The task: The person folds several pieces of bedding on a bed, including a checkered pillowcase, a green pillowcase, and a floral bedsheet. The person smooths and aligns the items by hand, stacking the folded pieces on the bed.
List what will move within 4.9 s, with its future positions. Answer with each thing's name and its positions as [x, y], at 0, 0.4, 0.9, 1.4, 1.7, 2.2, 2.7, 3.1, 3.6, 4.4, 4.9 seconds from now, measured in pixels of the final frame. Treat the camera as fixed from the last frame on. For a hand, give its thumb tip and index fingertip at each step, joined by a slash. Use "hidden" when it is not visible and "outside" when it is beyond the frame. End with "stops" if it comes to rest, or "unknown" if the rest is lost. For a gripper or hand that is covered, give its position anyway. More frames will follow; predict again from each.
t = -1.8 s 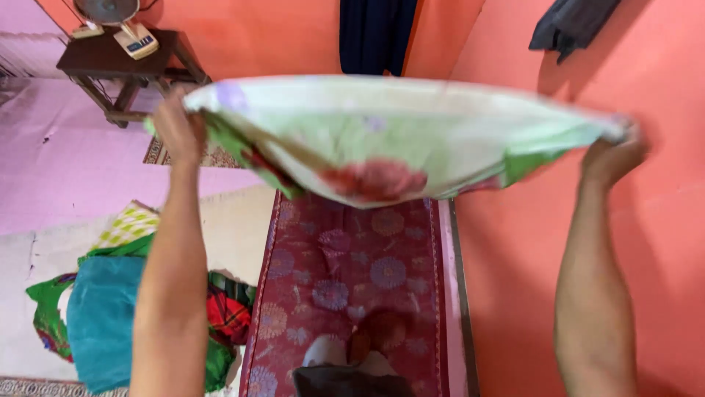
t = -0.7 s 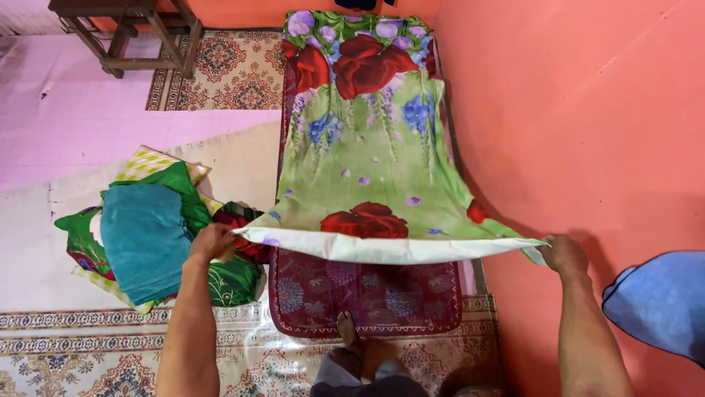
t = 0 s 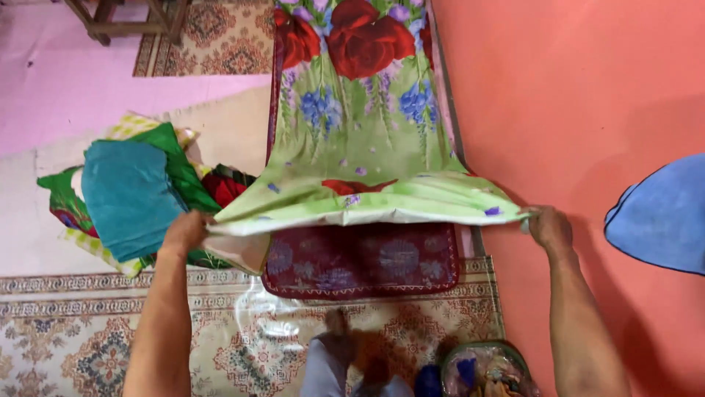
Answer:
green floral bedsheet: [361, 127] [355, 165] [358, 188] [352, 204] [353, 223] [354, 236] [352, 252] [351, 243] [357, 223] [359, 227] [376, 233]
left hand: [206, 229]/[217, 221] [223, 268]/[239, 263] [267, 278]/[260, 274] [302, 259]/[298, 255] [308, 264]/[306, 262] [312, 277]/[312, 276] [318, 311]/[319, 307] [323, 278]/[325, 274] [387, 277]/[391, 265] [397, 283]/[402, 271] [332, 280]/[331, 268]
right hand: [531, 216]/[519, 210] [490, 260]/[483, 258] [453, 269]/[448, 269] [422, 250]/[425, 251] [404, 264]/[414, 255] [412, 277]/[412, 277] [427, 312]/[427, 308] [444, 284]/[450, 278] [451, 270]/[451, 267] [470, 295]/[472, 287] [384, 275]/[382, 268]

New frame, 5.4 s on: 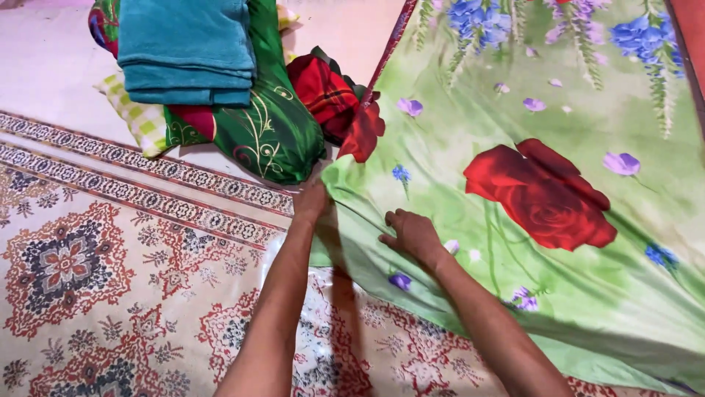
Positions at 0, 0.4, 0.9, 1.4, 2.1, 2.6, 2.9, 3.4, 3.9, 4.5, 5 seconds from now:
green floral bedsheet: [529, 154] [510, 157] [519, 169] [529, 181] [517, 168] [519, 151] [519, 153] [519, 155] [519, 175] [529, 160] [492, 154]
left hand: [325, 191]/[321, 184] [321, 210]/[315, 201] [319, 211]/[310, 208] [436, 279]/[433, 261] [443, 252]/[457, 242] [442, 245]/[458, 237] [443, 245]/[463, 236] [565, 324]/[568, 301] [527, 291]/[535, 275] [352, 213]/[346, 185] [306, 187]/[303, 186]
right hand: [382, 236]/[392, 225] [381, 231]/[381, 226] [406, 234]/[415, 236] [520, 309]/[523, 292] outside outside outside outside outside [442, 230]/[439, 211] [359, 206]/[362, 191]

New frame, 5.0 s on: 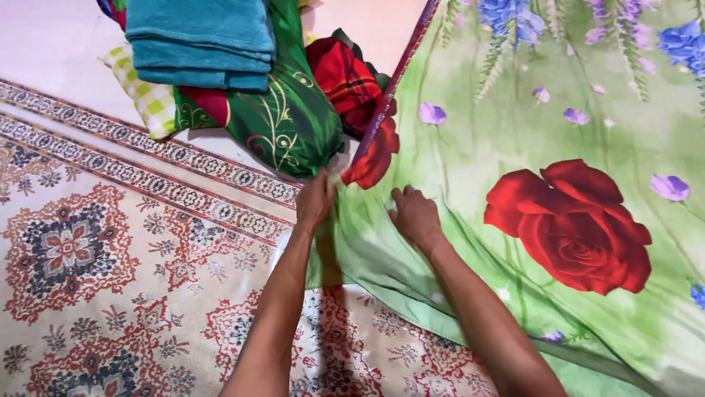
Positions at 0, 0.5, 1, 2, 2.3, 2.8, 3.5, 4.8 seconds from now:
green floral bedsheet: [545, 165] [540, 160] [541, 153] [581, 171] [572, 168] [552, 165] [567, 168] [594, 172]
left hand: [334, 185]/[329, 183] [321, 198]/[319, 181] [326, 201]/[336, 196] [452, 231]/[456, 208] [525, 278]/[539, 256] [533, 270]/[549, 241] [532, 265]/[545, 244] [412, 244]/[397, 205]
right hand: [392, 211]/[395, 194] [389, 211]/[393, 196] [388, 225]/[387, 201] [532, 276]/[533, 249] [676, 323]/outside outside outside [568, 291]/[581, 262]

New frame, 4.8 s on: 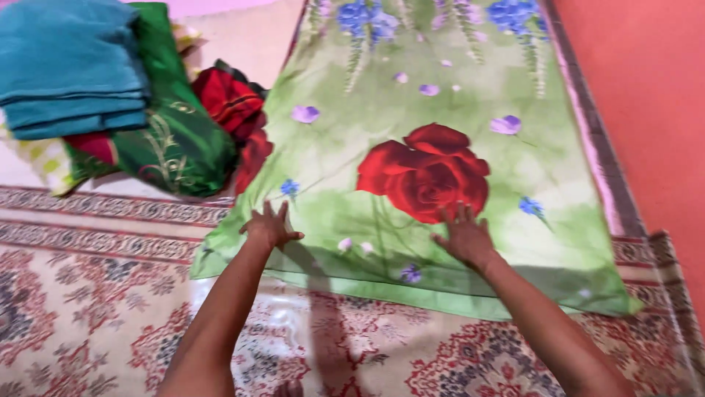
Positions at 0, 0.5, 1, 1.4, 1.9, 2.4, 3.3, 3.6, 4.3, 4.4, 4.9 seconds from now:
green floral bedsheet: [424, 132] [418, 128] [415, 114] [419, 112] [443, 85] stops
left hand: [304, 231]/[287, 202] [292, 241]/[291, 211] [369, 214]/[370, 190] [297, 191]/[284, 169] [314, 156]/[301, 131] outside outside outside outside outside outside
right hand: [432, 234]/[441, 208] [405, 257]/[409, 229] [384, 214]/[386, 193] [487, 204]/[505, 186] [515, 160]/[528, 148] outside outside outside outside outside outside

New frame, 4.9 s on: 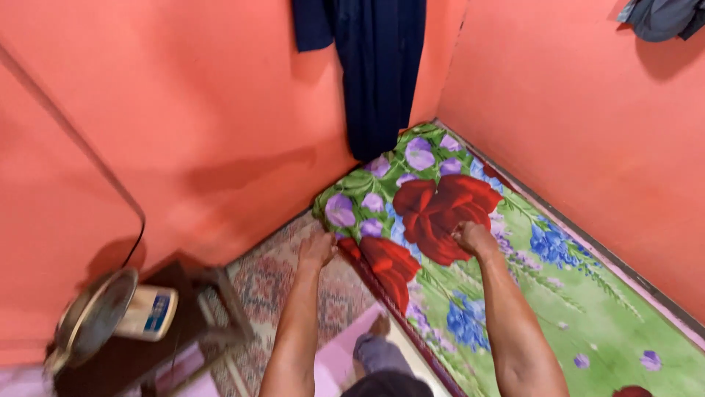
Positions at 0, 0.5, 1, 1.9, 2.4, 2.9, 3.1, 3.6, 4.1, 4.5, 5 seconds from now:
green floral bedsheet: [501, 276] [501, 276] [501, 276] [419, 223] [417, 224] [416, 221] [409, 218] [412, 220] [411, 220] [422, 222] [414, 226]
left hand: [336, 248]/[334, 243] [352, 212]/[352, 207] [347, 212]/[344, 201] [347, 202]/[336, 198] [337, 202]/[330, 193] [328, 198]/[328, 200] [330, 198]/[329, 197] [326, 205]/[329, 193] [316, 194]/[317, 194] [343, 195]/[345, 186] [342, 200]/[342, 191]
right hand: [452, 234]/[452, 234] [414, 207]/[417, 205] [400, 219]/[407, 215] [383, 226]/[394, 216] [388, 229]/[397, 223] [351, 218]/[353, 218] [344, 219]/[348, 217] [346, 221]/[351, 219] [349, 225]/[346, 226] [370, 216]/[372, 209] [372, 218]/[383, 210]

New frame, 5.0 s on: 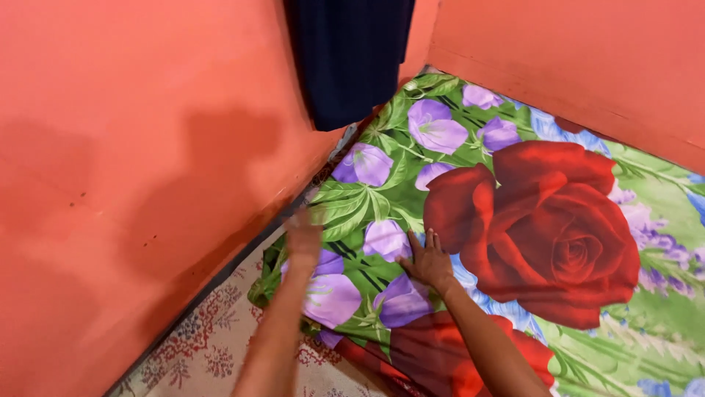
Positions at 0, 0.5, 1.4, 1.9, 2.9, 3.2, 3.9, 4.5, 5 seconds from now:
green floral bedsheet: [523, 248] [575, 315] outside outside outside outside outside outside outside
left hand: [325, 235]/[319, 216] [463, 305]/[460, 273] outside/[571, 394] outside [513, 385]/[533, 391] [462, 390]/[484, 395] outside outside outside
right hand: [399, 255]/[413, 230] [546, 362]/[561, 328] outside outside outside outside outside outside outside

